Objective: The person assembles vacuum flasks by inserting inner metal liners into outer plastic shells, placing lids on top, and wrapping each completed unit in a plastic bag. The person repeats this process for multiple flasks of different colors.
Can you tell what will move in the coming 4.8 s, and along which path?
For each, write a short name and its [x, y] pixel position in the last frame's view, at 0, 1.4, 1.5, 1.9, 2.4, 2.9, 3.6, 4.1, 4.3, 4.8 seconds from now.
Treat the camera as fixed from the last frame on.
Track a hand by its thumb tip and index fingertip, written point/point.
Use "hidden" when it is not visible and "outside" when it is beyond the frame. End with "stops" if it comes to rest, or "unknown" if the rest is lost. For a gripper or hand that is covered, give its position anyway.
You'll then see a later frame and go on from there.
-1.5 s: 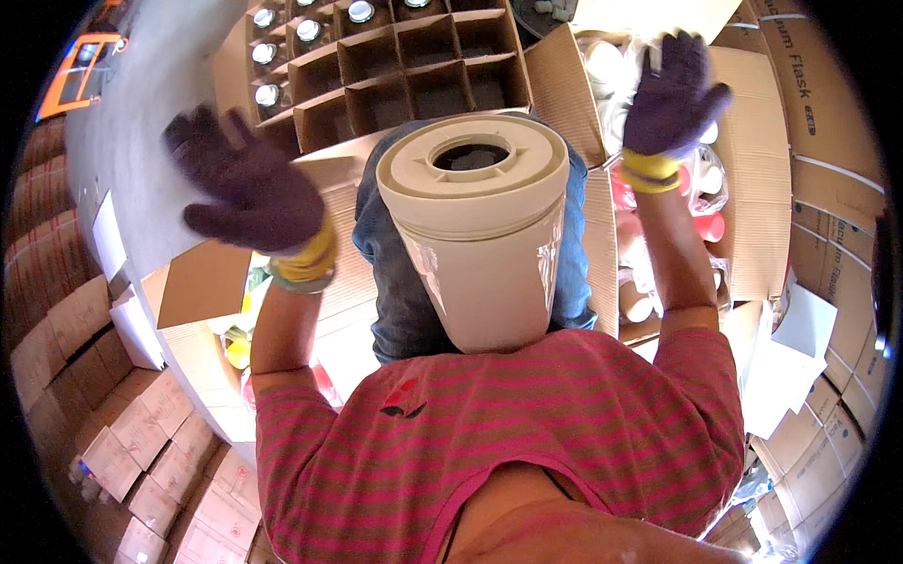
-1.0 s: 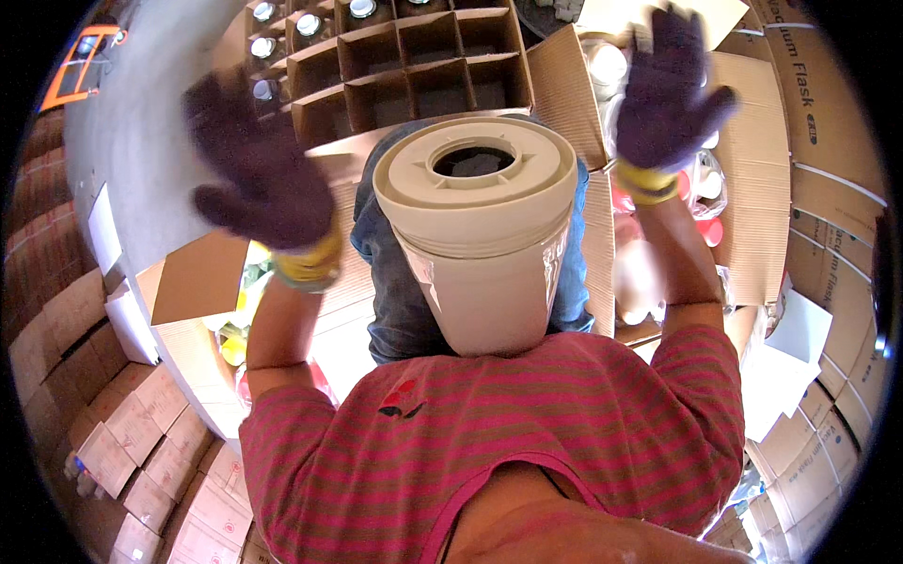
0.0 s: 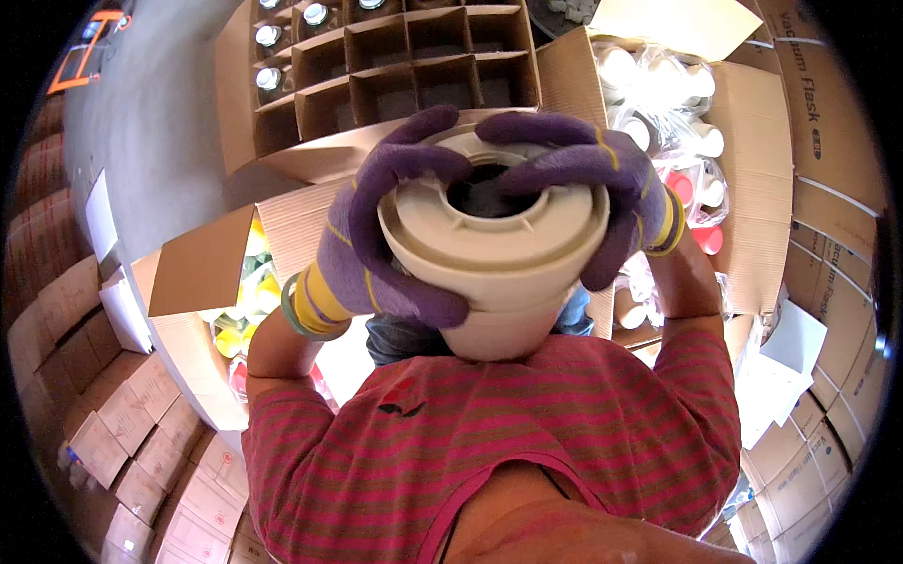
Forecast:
cream plastic flask shell: [497, 317] [501, 238] [501, 238] [501, 238] [501, 238] [501, 238] [493, 289] [503, 278] [510, 285] [528, 298]
cream flask base cap with black center: [494, 211] [498, 161] [488, 126] [456, 41] [480, 47] stops
shiny silver flask liner: [269, 80] [269, 80] [269, 80] [269, 80] [276, 83] [297, 28] [496, 184] [514, 220] [517, 257] [553, 314]
left hand: [464, 319]/[455, 148] [328, 133]/[440, 27] [429, 171]/[416, 47] [371, 59]/[350, 38] [289, 89]/[267, 71] [327, 83]/[310, 17] [434, 292]/[390, 147] [491, 299]/[407, 130] [507, 313]/[419, 132] [531, 348]/[462, 161]
right hand: [577, 284]/[520, 173] [539, 95]/[510, 102] [533, 64]/[509, 45] [485, 11]/[482, 12] [497, 33]/[516, 21] outside [548, 194]/[519, 111] [555, 239]/[484, 155] [579, 252]/[480, 195] [588, 317]/[499, 248]

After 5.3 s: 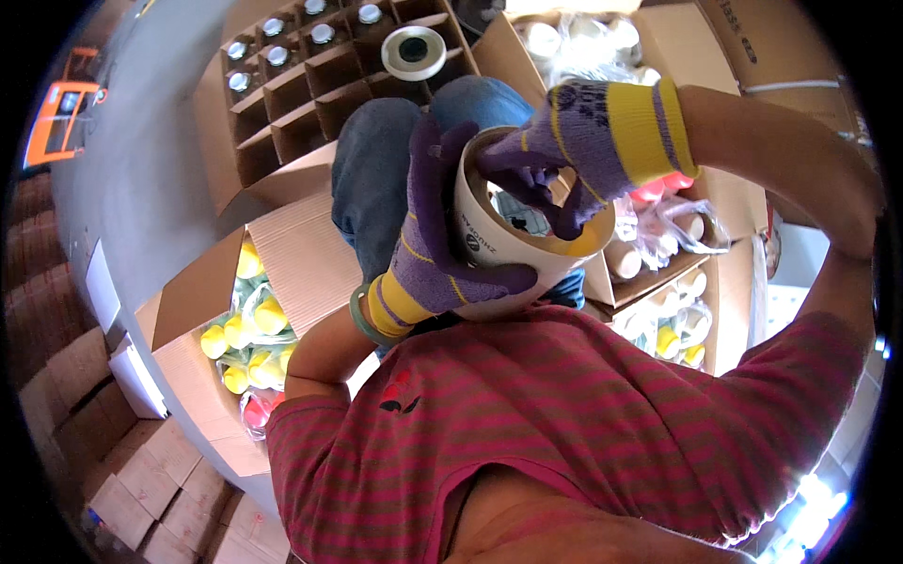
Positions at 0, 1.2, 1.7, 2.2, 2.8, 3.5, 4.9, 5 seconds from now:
cream plastic flask shell: [522, 254] [467, 208] [469, 211] [469, 211] [469, 211] [469, 211] [456, 224] [460, 219]
cream flask base cap with black center: [413, 52] [416, 55] [386, 20] [315, 5] [329, 40] [438, 17] [430, 121] [446, 116]
shiny silver flask liner: [525, 204] [459, 161] [459, 161] [459, 161] [459, 161] [459, 161] hidden hidden
left hand: [526, 287]/[459, 129] [349, 177]/[397, 137] [387, 39]/[373, 22] [311, 28]/outside [315, 72]/[301, 38] [422, 69]/[428, 13] [370, 113]/[378, 78] [365, 84]/[378, 51]
right hand: [569, 225]/[489, 171] [427, 53]/[441, 69] [407, 30]/[420, 5] outside outside outside [585, 130]/[489, 94] [535, 65]/[484, 64]

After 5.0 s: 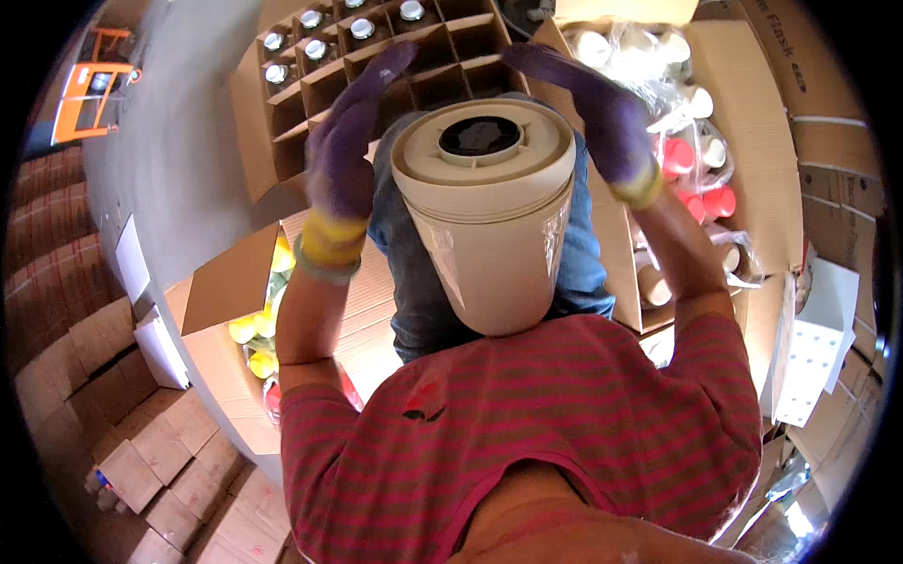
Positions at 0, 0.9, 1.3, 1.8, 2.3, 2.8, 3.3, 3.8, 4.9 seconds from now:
cream plastic flask shell: [491, 261] [482, 248] [489, 243] [486, 241] [494, 237] [493, 237] [493, 246] [522, 312] [539, 332]
cream flask base cap with black center: [483, 149] [457, 155] [465, 149] [461, 148] [475, 143] [472, 142] [462, 164] [541, 216] [560, 263]
metal T-handle wrench: hidden hidden hidden hidden hidden hidden [596, 152] [571, 116] [580, 224]
left hand: [397, 109]/[410, 73] [392, 137]/[407, 94] [376, 118]/[393, 67] [347, 127]/[377, 68] [332, 90]/[401, 53] [369, 140]/[399, 78] [378, 159]/[410, 147] [503, 328]/[505, 256] [506, 364]/[529, 310]
right hand: [580, 101]/[524, 91] [559, 131]/[501, 120] [549, 79]/[503, 68] [530, 97]/[495, 101] [556, 107]/[490, 112] [540, 80]/[482, 80] [590, 160]/[597, 119] [633, 108]/[609, 93] [648, 257]/[618, 230]

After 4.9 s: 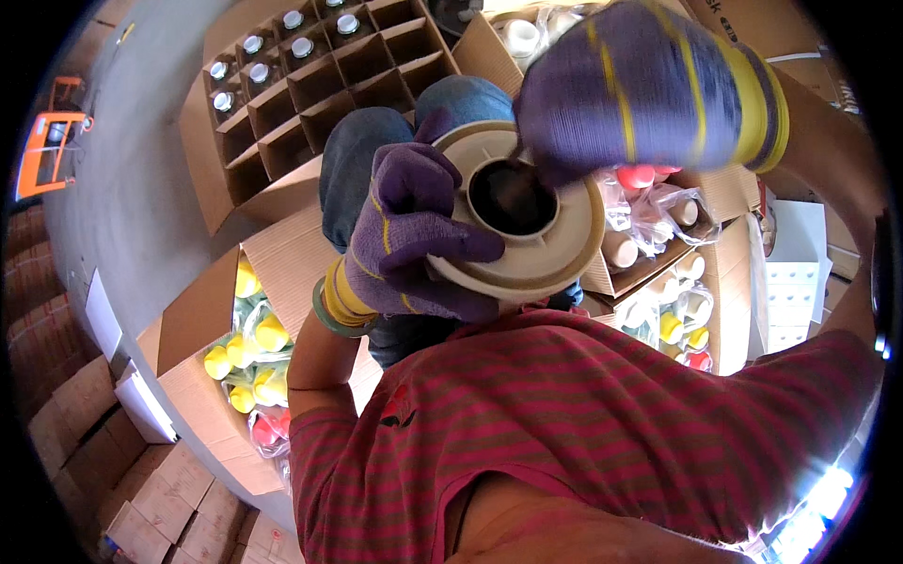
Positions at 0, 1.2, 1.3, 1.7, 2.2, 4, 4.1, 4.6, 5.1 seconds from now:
cream plastic flask shell: [508, 289] [502, 300] [516, 297] [507, 301] [510, 303] [501, 297] [499, 298] [494, 273] [508, 249]
cream flask base cap with black center: [514, 209] [530, 206] [527, 211] [509, 229] [513, 238] [505, 220] [497, 222] [503, 197] [533, 158]
metal T-handle wrench: [522, 152] [573, 167] [580, 177] [505, 126] hidden [467, 136] [478, 147] [526, 203] [520, 120]
left hand: [480, 319]/[491, 250] [499, 297]/[512, 232] [492, 315]/[503, 245] [459, 340]/[483, 270] [453, 330]/[479, 273] [453, 315]/[473, 256] [451, 313]/[467, 257] [453, 290]/[471, 238] [514, 227]/[512, 175]
right hand: [593, 170]/[559, 150] [510, 155]/[556, 139] [532, 175]/[562, 147] [573, 236]/[534, 220] [547, 205]/[524, 189] [557, 203]/[557, 176] [561, 200]/[562, 173] [537, 185]/[540, 153] [523, 163]/[519, 120]

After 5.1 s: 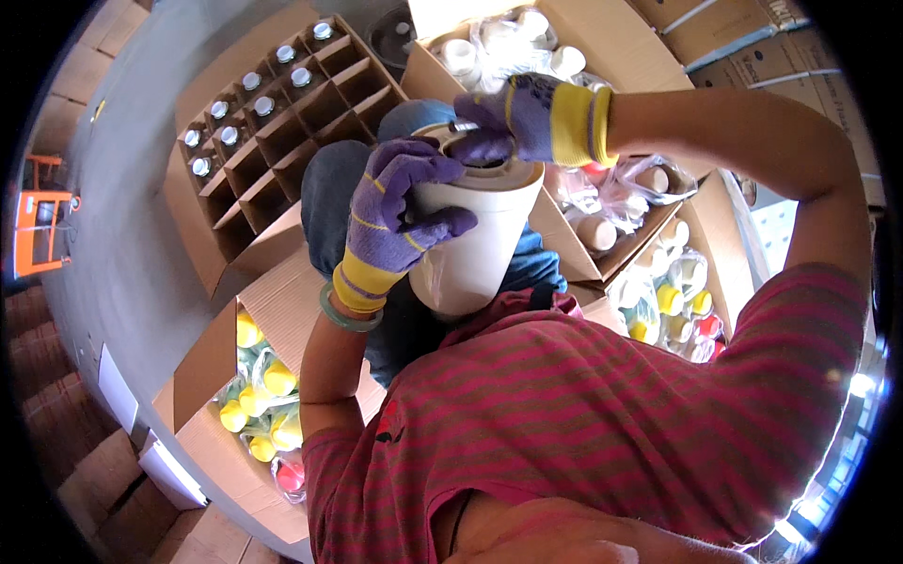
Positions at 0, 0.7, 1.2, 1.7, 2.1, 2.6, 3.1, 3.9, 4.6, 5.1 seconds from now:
cream plastic flask shell: [473, 247] [452, 253] [412, 263] [389, 300] [380, 234] [432, 234] [333, 197] [549, 45] [526, 81] [535, 75]
cream flask base cap with black center: [477, 158] [427, 189] [338, 263] [321, 324] [374, 226] [401, 179] hidden hidden hidden hidden
metal T-handle wrench: [466, 128] [488, 80] [487, 99] [487, 114] stops
clear plastic bag: hidden hidden hidden hidden [315, 85] [382, 173] [327, 183] [537, 54] [527, 80] [535, 75]
left hand: [466, 221]/[450, 172] [423, 275]/[388, 221] [320, 307]/[288, 288] [270, 323]/[246, 315] [297, 123]/[253, 91] [415, 323]/[413, 297] [393, 296]/[351, 287] [329, 227]/[293, 176] [346, 199]/[326, 174] [365, 167]/[341, 152]
right hand: [461, 161]/[453, 126] [481, 84]/[487, 73] [429, 153]/[425, 146] [375, 207]/[375, 209] [339, 62]/[317, 65] [513, 225]/[499, 215] [431, 255]/[413, 223] [577, 72]/[578, 63] [525, 98]/[532, 99] [546, 73]/[572, 53]

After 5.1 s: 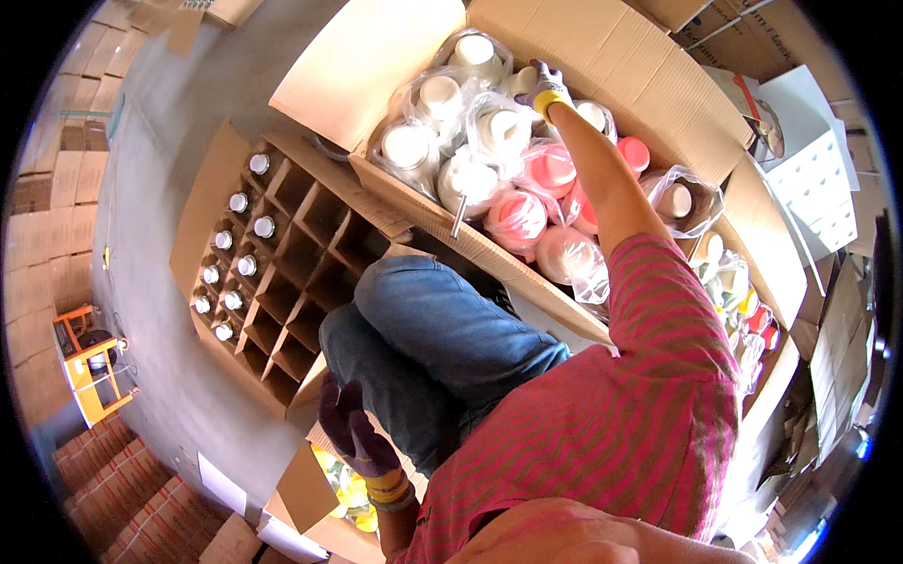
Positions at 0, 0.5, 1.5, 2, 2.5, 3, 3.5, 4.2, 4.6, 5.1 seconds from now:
cream plastic flask shell: [526, 85] [561, 43] [410, 426] [397, 447] [399, 451] [403, 454] [395, 455] [401, 456] [410, 464] [395, 474]
cream flask base cap with black center: hidden hidden [341, 399] [340, 419] [342, 434] [336, 439] [327, 438] [349, 426] [354, 435] [349, 434]
left hand: [352, 417]/[328, 383] [364, 334]/[355, 301] [337, 410]/[308, 383] [314, 435]/[324, 405] [308, 430]/[317, 390] [311, 416]/[314, 378] [301, 404]/[317, 368] [329, 391]/[343, 351] [321, 431]/[321, 386] [338, 399]/[349, 368]
right hand: [516, 100]/[536, 60] [594, 29]/outside [358, 402]/[323, 382] [357, 412]/[334, 409] [359, 441]/[335, 432] [366, 473]/[322, 448] [364, 488]/[323, 453] [373, 482]/[336, 456] [409, 462]/[382, 433] [383, 495]/[345, 477]

